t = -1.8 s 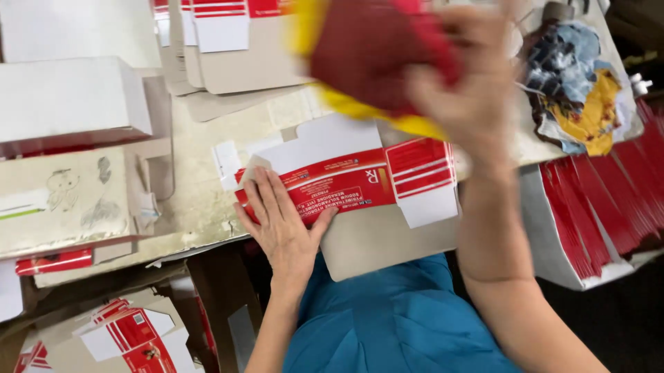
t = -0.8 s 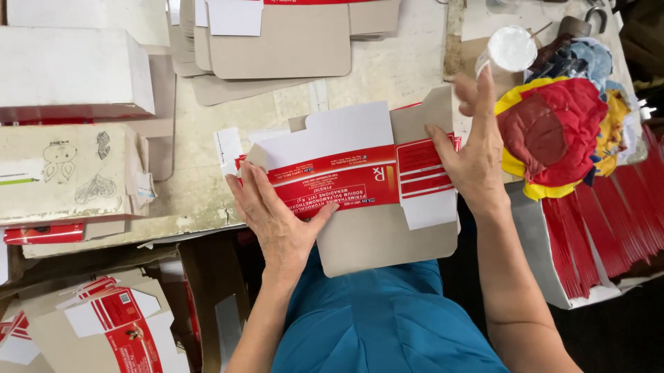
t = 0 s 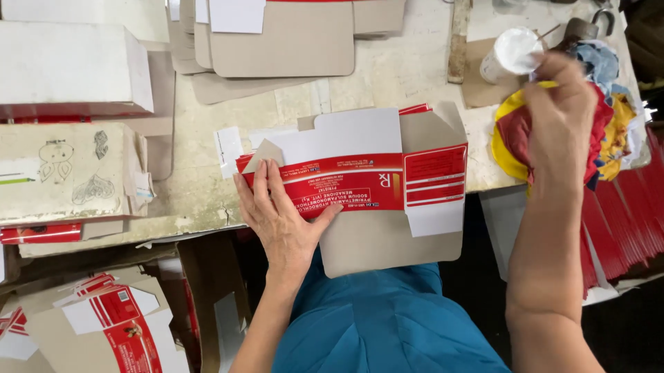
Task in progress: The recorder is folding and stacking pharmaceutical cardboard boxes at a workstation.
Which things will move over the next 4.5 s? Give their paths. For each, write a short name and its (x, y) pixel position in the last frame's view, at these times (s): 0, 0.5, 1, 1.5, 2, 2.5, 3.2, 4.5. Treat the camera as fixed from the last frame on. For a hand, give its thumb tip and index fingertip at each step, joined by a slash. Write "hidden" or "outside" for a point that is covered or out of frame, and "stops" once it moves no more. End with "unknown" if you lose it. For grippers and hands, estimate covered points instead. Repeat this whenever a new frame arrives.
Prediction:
red and white medicine carton: (358, 186) (354, 189) (357, 189) (369, 189) (382, 207) (382, 220) (409, 218) (349, 187)
red and white medicine carton: (282, 26) (282, 26) (282, 26) (282, 26) (282, 26) (282, 26) (282, 26) (314, 8)
left hand: (343, 211)/(273, 167) (341, 210)/(269, 166) (340, 209)/(269, 167) (336, 205)/(285, 189) (338, 162)/(347, 102) (376, 220)/(352, 210) (398, 200)/(376, 194) (356, 173)/(322, 122)
right hand: (530, 94)/(525, 70) (485, 123)/(455, 114) (471, 131)/(465, 125) (318, 174)/(279, 162) (460, 159)/(531, 112) (401, 198)/(386, 106) (394, 166)/(366, 70) (321, 62)/(280, 22)

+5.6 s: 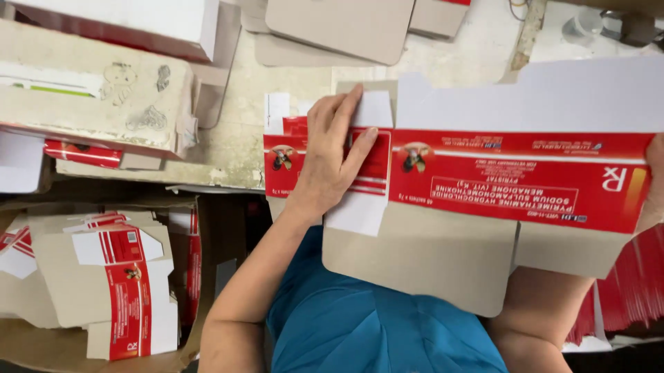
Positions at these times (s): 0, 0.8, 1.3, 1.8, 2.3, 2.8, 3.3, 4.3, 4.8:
red and white medicine carton: (488, 186) (405, 195) (371, 177) (392, 172) (415, 176) (407, 182) (403, 181) (411, 185) (434, 197)
left hand: (369, 134)/(354, 90) (295, 143)/(327, 146) (319, 151)/(291, 84) (366, 183)/(322, 123) (376, 182)/(336, 128) (375, 187)/(334, 131) (372, 187)/(332, 132) (373, 184)/(331, 154) (410, 133)/(452, 77)
right hand: (645, 183)/outside (484, 135)/(545, 88) (441, 151)/(489, 107) (462, 148)/(527, 99) (617, 126)/(605, 101) (621, 121)/(608, 96) (542, 139)/(525, 124) (401, 156)/(368, 132) (482, 186)/(577, 120)

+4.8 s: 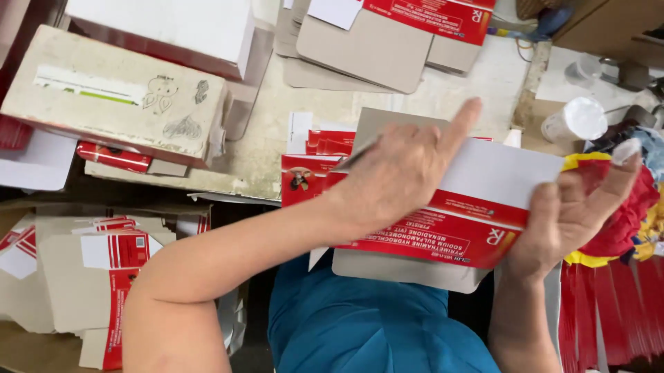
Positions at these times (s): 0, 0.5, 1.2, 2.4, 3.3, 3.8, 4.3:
red and white medicine carton: (446, 212) (453, 223) (420, 229) hidden hidden hidden hidden
stack of folded red cartons: (330, 143) (330, 143) (330, 143) (427, 181) (443, 141) (411, 104) (418, 106)
left hand: (424, 150)/(467, 100) (446, 235)/(426, 226) (405, 199)/(392, 195) (393, 206)/(385, 147) (431, 165)/(395, 140) (396, 158)/(396, 27) (398, 160)/(400, 34)
right hand: (491, 204)/(585, 147) (466, 206)/(479, 111) (505, 168)/(503, 119) (459, 203)/(464, 88) (478, 102)/(476, 59) (469, 93)/(481, 13) (647, 127)/(592, 27)

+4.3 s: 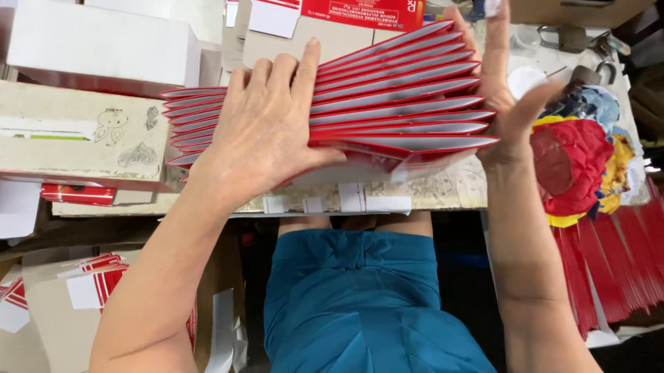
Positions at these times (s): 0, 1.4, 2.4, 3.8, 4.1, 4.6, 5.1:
red and yellow cloth pad: (569, 166) (569, 166) (575, 222) (515, 152) (452, 164) (410, 176) (410, 176)
stack of folded red cartons: (348, 109) (367, 143) (343, 162) (307, 144) (296, 152) (274, 123) (290, 94)
left hand: (341, 165)/(311, 42) (284, 200)/(219, 170) (292, 236)/(228, 204) (240, 221)/(181, 204) (221, 234)/(157, 215) (253, 198)/(144, 122) (261, 191)/(163, 164)
right hand: (557, 99)/(501, 4) (487, 164)/(555, 73) (563, 158)/(561, 145) (573, 102)/(613, 56) (472, 176)/(557, 53) (389, 141)/(363, 8) (380, 121)/outside

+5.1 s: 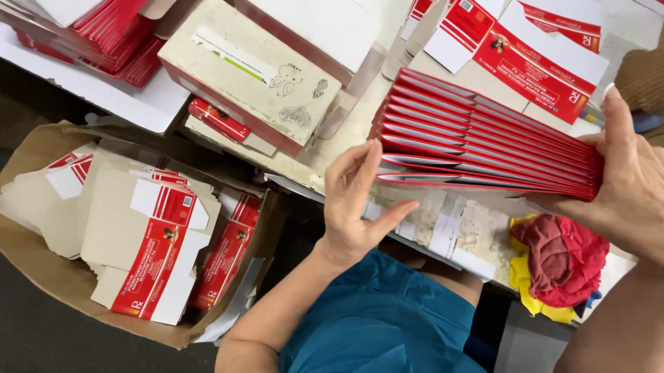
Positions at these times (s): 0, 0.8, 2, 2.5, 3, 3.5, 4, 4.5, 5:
stack of folded red cartons: (482, 140) (495, 155) (512, 157) (559, 101) (262, 53) (200, 42) (245, 55) (235, 51) (256, 46)
white box: (316, 31) (316, 31) (316, 31) (316, 31) (330, 20) (340, 11) (494, 50) (485, 60) (485, 60)
beige box with doodles: (251, 73) (251, 73) (251, 73) (251, 73) (251, 73) (251, 73) (251, 73) (315, 122) (353, 80)
left hand: (414, 202)/(375, 146) (437, 235)/(391, 116) (483, 171)/(484, 125) (478, 138)/(451, 18) (255, 128)/(264, 112) (201, 124)/(222, 97) (231, 122)/(252, 103) (204, 117)/(229, 95) (215, 121)/(237, 108)
right hand: (528, 195)/(612, 85) (545, 209)/(642, 107) (569, 212)/(618, 154) (569, 143)/(560, 129) (332, 10)/outside (315, 56)/outside (470, 83)/(538, 16) (288, 136)/(290, 56) (340, 38)/(327, 9)

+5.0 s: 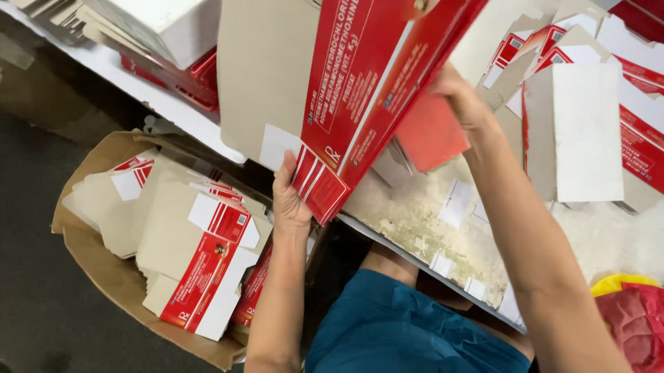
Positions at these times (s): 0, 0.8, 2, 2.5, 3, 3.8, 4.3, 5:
red and yellow cloth pad: (633, 321) (633, 321) (633, 321) (633, 321) outside outside outside outside
stack of folded red cartons: (337, 88) (343, 119) (335, 133) (336, 166) stops
white box: (576, 133) (576, 133) (593, 114) (339, 95) (389, 138) stops
beige box with doodles: (427, 130) (385, 47) (418, 76) stops
red and white medicine carton: (641, 145) (641, 145) (641, 145) (641, 145) (641, 145) (593, 148) (546, 257) (567, 304)
left hand: (287, 151)/(307, 140) (305, 138)/(309, 127) (360, 197)/(322, 166) (360, 212)/(308, 190) (481, 207)/(485, 172) (520, 110)/(520, 93) (459, 221)/(471, 200) (516, 237)/(515, 198)
right hand: (420, 88)/(409, 59) (394, 75)/(410, 1) (579, 146)/(639, 82) (328, 129)/(341, 29) (588, 290)/outside (644, 369)/outside (648, 266)/outside (660, 370)/outside

